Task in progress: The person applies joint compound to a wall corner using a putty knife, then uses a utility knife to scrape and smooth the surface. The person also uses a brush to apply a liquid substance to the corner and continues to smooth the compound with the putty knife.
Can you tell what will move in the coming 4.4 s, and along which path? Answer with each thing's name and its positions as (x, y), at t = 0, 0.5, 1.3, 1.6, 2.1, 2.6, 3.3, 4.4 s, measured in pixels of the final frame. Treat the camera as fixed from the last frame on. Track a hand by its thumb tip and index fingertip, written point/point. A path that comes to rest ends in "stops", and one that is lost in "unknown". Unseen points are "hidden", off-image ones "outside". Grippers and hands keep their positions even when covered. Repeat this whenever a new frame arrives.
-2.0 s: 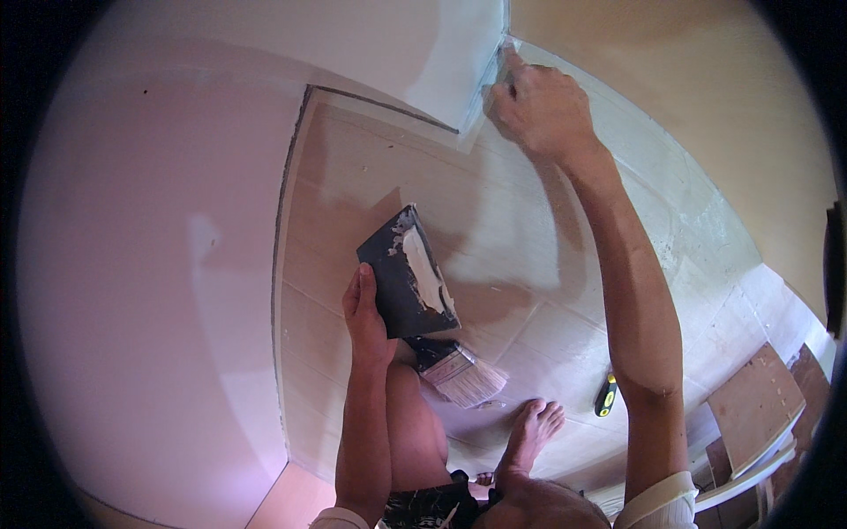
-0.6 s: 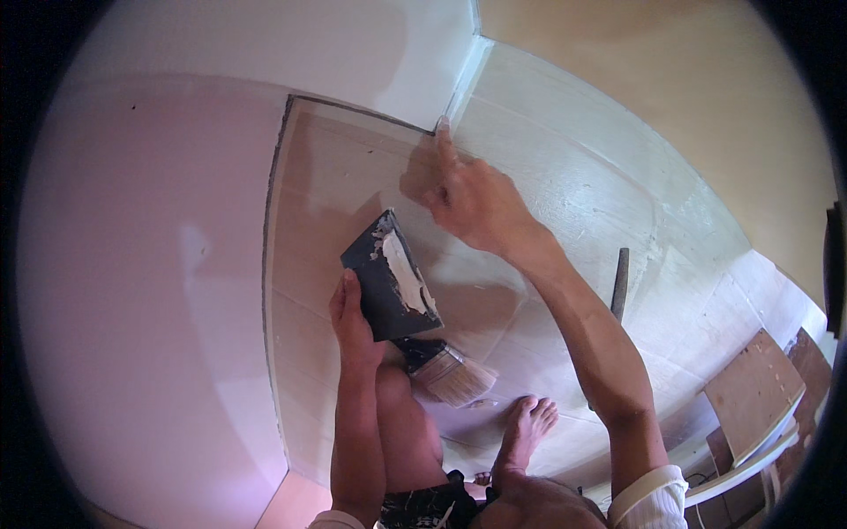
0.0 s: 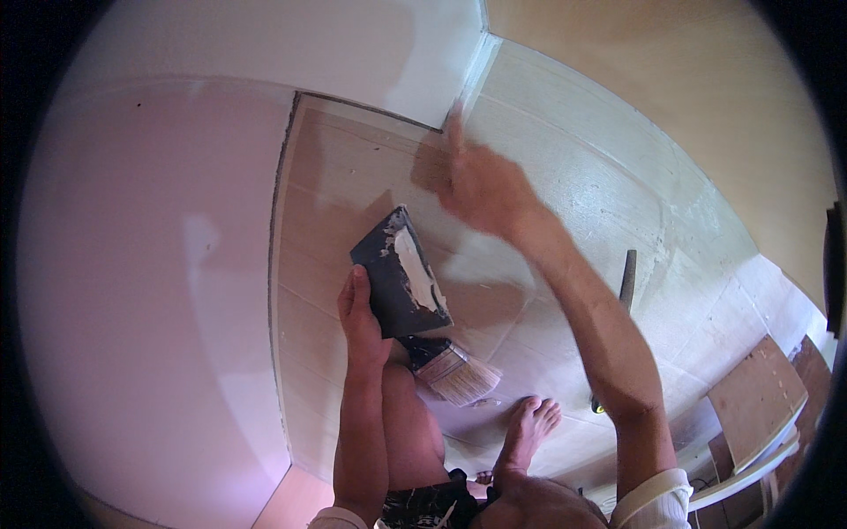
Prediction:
dark wide putty knife with white compound: (401, 275) (417, 285) (413, 286) (406, 283) stops
right hand: (443, 180)/(468, 109) (497, 282)/(460, 228) (501, 333)/(457, 296) (519, 256)/(486, 218) (472, 104)/(501, 62) (482, 124)/(497, 72) (468, 142)/(488, 77) (450, 215)/(460, 145)

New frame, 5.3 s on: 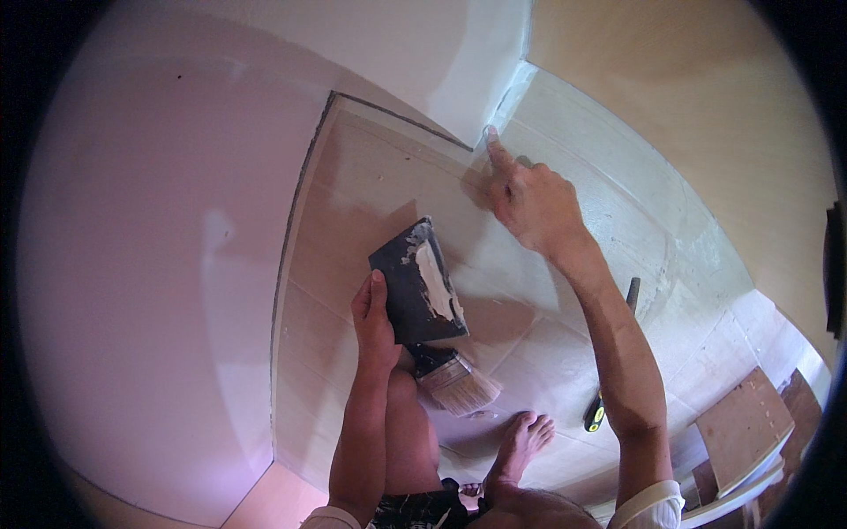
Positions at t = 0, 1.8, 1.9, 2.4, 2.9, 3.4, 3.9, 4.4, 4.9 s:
right hand: (499, 189)/(500, 140) (498, 110)/(524, 76) (496, 112)/(521, 77) (499, 126)/(523, 94) (479, 162)/(503, 113) (496, 132)/(523, 83) (466, 218)/(486, 150) (479, 186)/(505, 121) (492, 232)/(506, 173)

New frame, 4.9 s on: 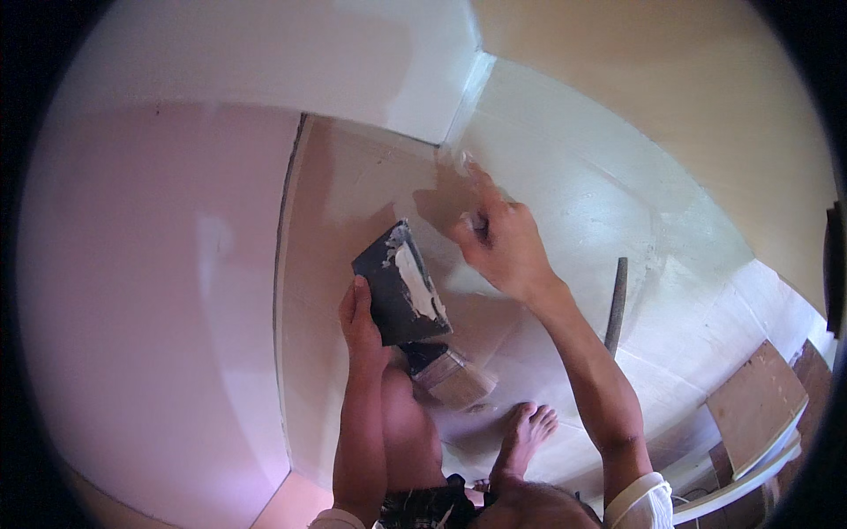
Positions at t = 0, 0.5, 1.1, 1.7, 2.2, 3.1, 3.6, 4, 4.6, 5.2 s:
dark wide putty knife with white compound: (401, 287) (403, 321) (411, 290) (409, 293) (405, 292) (408, 292) (410, 291) (405, 294) stops
left hand: (355, 278)/(376, 273) (341, 287)/(363, 283) (358, 270)/(386, 269) (358, 272)/(387, 275) (356, 272)/(385, 274) (358, 273)/(387, 278) (361, 273)/(389, 276) (356, 279)/(378, 277) (350, 279)/(376, 276) (348, 276)/(373, 264)
right hand: (467, 224)/(476, 164) (482, 74)/(488, 33) (473, 77)/(476, 19) (485, 90)/(476, 44) (477, 95)/(487, 35) (461, 111)/(470, 49) (442, 150)/(464, 77) (440, 180)/(460, 101) (435, 199)/(458, 124) (556, 255)/(559, 163)

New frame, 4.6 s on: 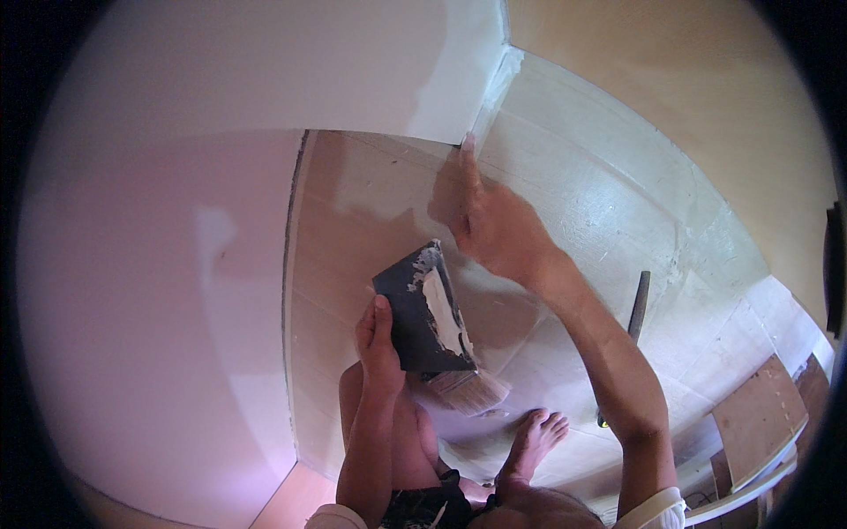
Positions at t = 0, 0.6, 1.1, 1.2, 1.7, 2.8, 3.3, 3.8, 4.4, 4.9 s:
dark wide putty knife with white compound: (423, 311) (425, 309) (415, 321) (421, 326) (434, 336) (381, 241) (404, 236) stops
left hand: (375, 299)/(400, 294) (374, 299)/(397, 284) (359, 303)/(393, 284) (363, 303)/(397, 286) (383, 292)/(399, 285) (354, 196)/(377, 212) (379, 192)/(395, 212) (380, 193)/(392, 218) stops
right hand: (459, 223)/(482, 146) (575, 293)/(584, 204) (588, 455)/(609, 372) (569, 441)/(580, 368) (528, 399)/(497, 336) (426, 249)/(401, 160) (364, 72)/(318, 48) (388, 70)/(357, 44) (376, 68)/(337, 41) (393, 70)/(363, 40)

